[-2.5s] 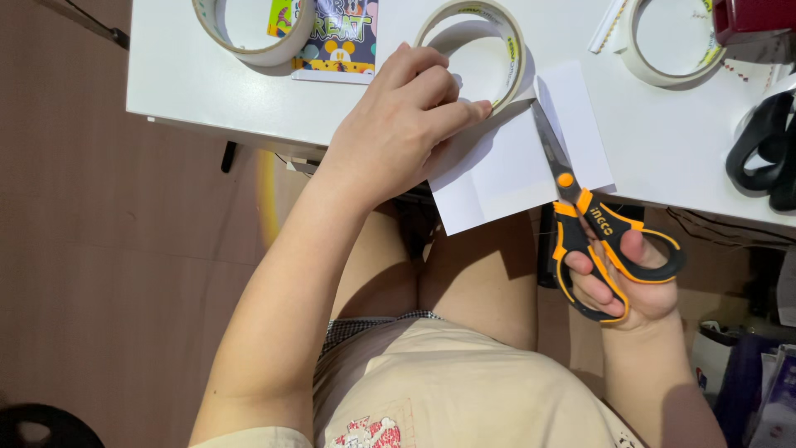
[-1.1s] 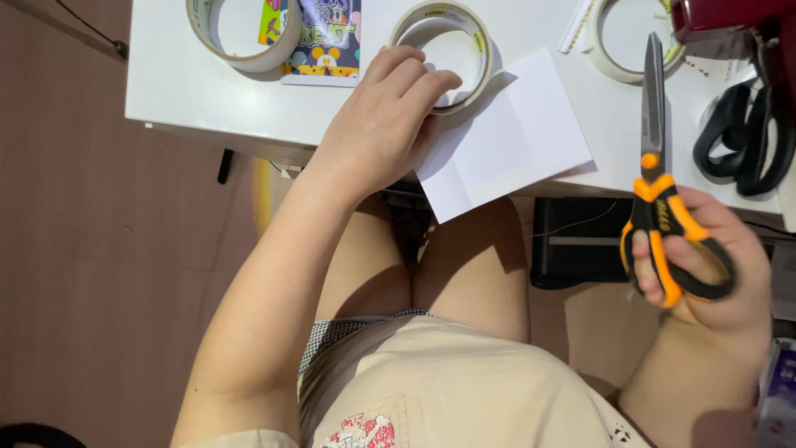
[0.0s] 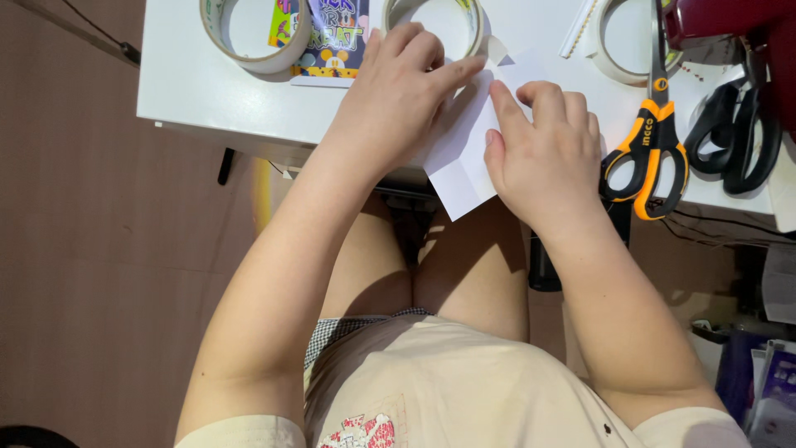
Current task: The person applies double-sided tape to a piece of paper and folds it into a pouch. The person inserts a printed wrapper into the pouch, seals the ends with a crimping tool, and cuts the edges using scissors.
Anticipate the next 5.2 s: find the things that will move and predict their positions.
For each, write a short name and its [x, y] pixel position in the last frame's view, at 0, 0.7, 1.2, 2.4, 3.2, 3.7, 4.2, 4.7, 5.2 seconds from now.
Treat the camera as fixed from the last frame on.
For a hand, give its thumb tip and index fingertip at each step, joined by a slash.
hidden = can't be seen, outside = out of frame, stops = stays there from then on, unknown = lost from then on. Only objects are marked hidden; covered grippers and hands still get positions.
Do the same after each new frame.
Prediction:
folded paper with printed side: [483, 152] [478, 131] [481, 124] [530, 89] [519, 97] [508, 99] [498, 98] stops
narrow white double-sided tape roll: [633, 35] [633, 35] [633, 35] [625, 21] [634, 12] [628, 35] [618, 71] [650, 65] [596, 60]
clear tape roll with yellow-green core label: [433, 25] [412, 11] [407, 37] stops
left hand: [454, 84]/[478, 60] [465, 119]/[465, 21] [479, 200]/[451, 137] [505, 129]/[507, 67] [514, 149]/[553, 116] [505, 165]/[510, 142] [500, 160]/[514, 138] [503, 161]/[529, 139] [525, 161]/[506, 109]
right hand: [494, 135]/[498, 85] [502, 128]/[504, 56] [495, 123]/[522, 113] [593, 5]/[620, 56] [689, 7]/outside unknown

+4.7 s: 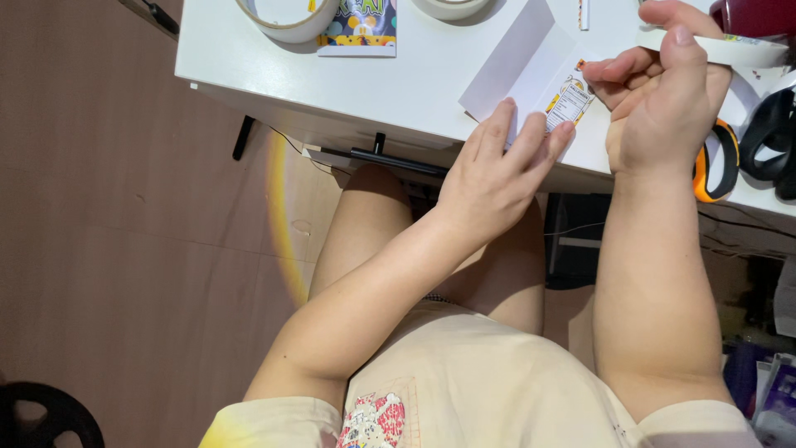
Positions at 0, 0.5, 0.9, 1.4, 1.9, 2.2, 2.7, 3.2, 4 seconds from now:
folded paper with printed side: [532, 77] [533, 71] [530, 78] [515, 77] stops
narrow white double-sided tape roll: [711, 47] [651, 38] [661, 41] [679, 56] [613, 49] [599, 43] [594, 44] [595, 45] [612, 46]
left hand: [534, 147]/[565, 124] [559, 148]/[544, 90] [532, 128]/[526, 133] [504, 166]/[526, 145] [468, 152]/[507, 148] [473, 155]/[508, 150] [473, 154]/[509, 150] [473, 153]/[509, 149] [473, 148]/[506, 134]
right hand: [676, 35]/[645, 14] [621, 101]/[621, 81] [575, 100]/[576, 83] [572, 109]/[597, 95] [530, 116]/[546, 102] [524, 116]/[537, 102] [523, 115]/[533, 101] [521, 113]/[533, 99] [535, 110]/[545, 91]

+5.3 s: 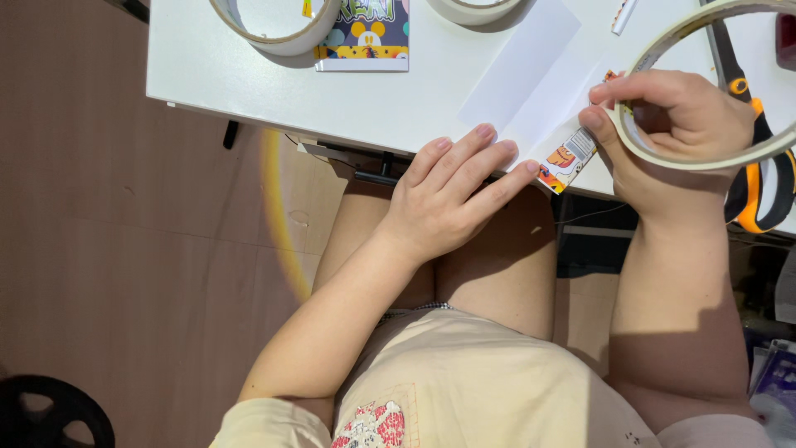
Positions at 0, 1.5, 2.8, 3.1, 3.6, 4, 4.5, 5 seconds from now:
orange and black scissors: [750, 119] [750, 119] [750, 119] [750, 119] [750, 119] [744, 116] [730, 200] [636, 262]
folded paper with printed side: [545, 97] [544, 109] [541, 111] [543, 117] [547, 134] [541, 138] [548, 148] [532, 173]
narrow white double-sided tape roll: [719, 82] [717, 45] [734, 51] outside outside [772, 145] stops
left hand: [506, 175]/[534, 162] [542, 217]/[565, 157] [513, 205]/[539, 167] [516, 214]/[537, 173] [604, 147]/[585, 144] [601, 127]/[577, 138] [597, 148]/[598, 152] [582, 173]/[578, 166]
right hand: [582, 97]/[606, 93] [602, 103]/[612, 97] [573, 115]/[612, 83] [602, 93]/[617, 79] [643, 103]/[642, 113] [728, 112]/[745, 108] [718, 260]/[766, 211] [659, 321]/[640, 250]

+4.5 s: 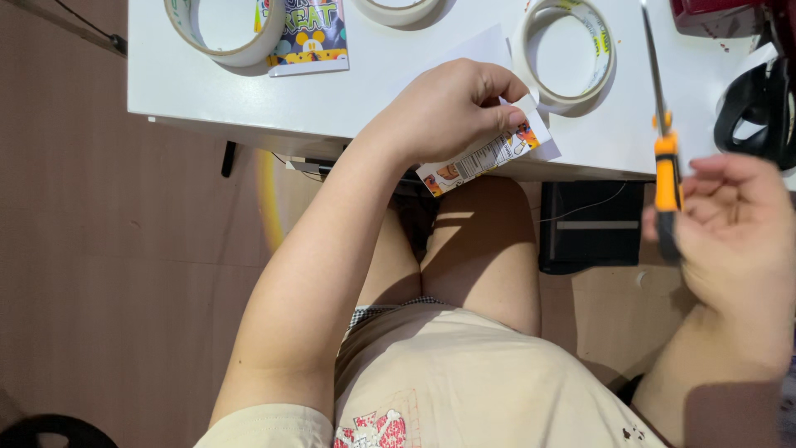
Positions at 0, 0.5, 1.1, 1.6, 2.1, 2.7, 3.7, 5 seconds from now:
orange and black scissors: [667, 162] [595, 231] [578, 221] [585, 227] [582, 227] [626, 136] [633, 77] [633, 77]
folded paper with printed side: [479, 124] [469, 148] [476, 156] [488, 179] [487, 180] [478, 169] [498, 186] [462, 129]
left hand: [519, 118]/[522, 123] [511, 143]/[506, 136] [532, 135]/[517, 145] [548, 146]/[528, 159] [545, 150]/[527, 161] [505, 171]/[514, 171] [509, 236]/[485, 239] [412, 156]/[409, 154]
right hand: [657, 214]/[690, 164] [616, 280]/[595, 218] [586, 271]/[578, 211] [591, 280]/[587, 219] [587, 280]/[585, 218] [644, 191]/[644, 129] [573, 200]/[569, 211] [520, 188]/[527, 190]

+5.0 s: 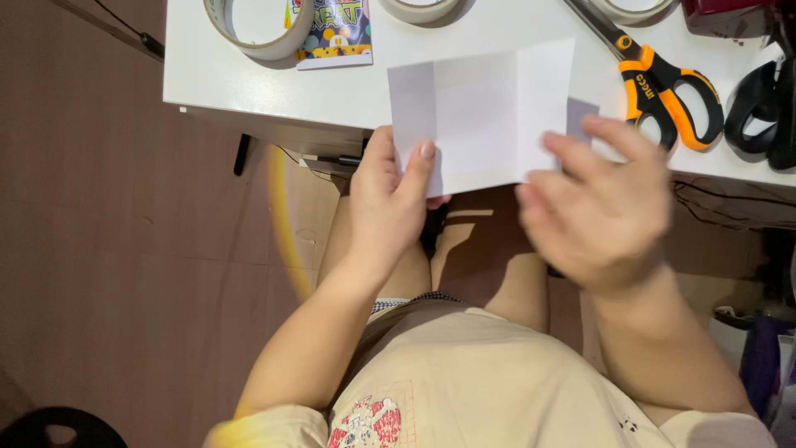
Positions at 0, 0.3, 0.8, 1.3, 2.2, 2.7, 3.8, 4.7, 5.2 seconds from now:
folded paper with printed side: [479, 118] [480, 98] [476, 105] [490, 103] [479, 81] [504, 75] [515, 74] [519, 77] [519, 84]
left hand: [430, 143]/[426, 142] [453, 154]/[430, 122] [465, 175]/[440, 132] [471, 181]/[447, 133] [432, 138]/[383, 63] [501, 130]/[461, 44] [491, 135]/[475, 21] [473, 40]/[471, 25] [457, 165]/[475, 143]
right hand: [534, 173]/[542, 176] [482, 155]/[482, 152] [480, 174]/[483, 169] [496, 177]/[493, 177] [753, 91]/[773, 38] [545, 91]/[557, 45] [596, 96]/[583, 60] [506, 124]/[507, 106] [507, 111]/[503, 97]

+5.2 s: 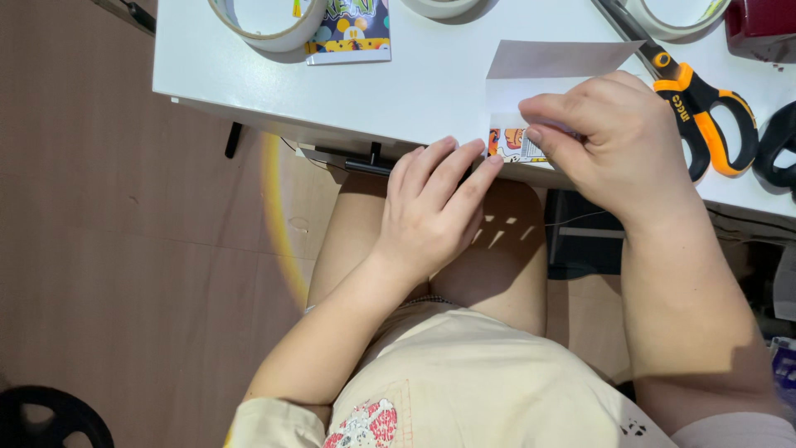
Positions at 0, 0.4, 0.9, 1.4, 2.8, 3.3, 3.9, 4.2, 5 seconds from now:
left hand: [476, 180]/[497, 158] [474, 180]/[495, 148] [489, 158]/[494, 153] [496, 156]/[488, 170] [482, 150]/[488, 155] [482, 156]/[488, 157] [477, 156]/[492, 154] [457, 148]/[491, 152] [455, 153]/[492, 153]
right hand: [531, 123]/[528, 108] [526, 123]/[517, 116] [522, 115]/[520, 118] [529, 194]/[582, 132] [504, 115]/[515, 131] [503, 112]/[511, 118] [514, 109]/[524, 118] [506, 130]/[506, 129] [516, 123]/[527, 123]

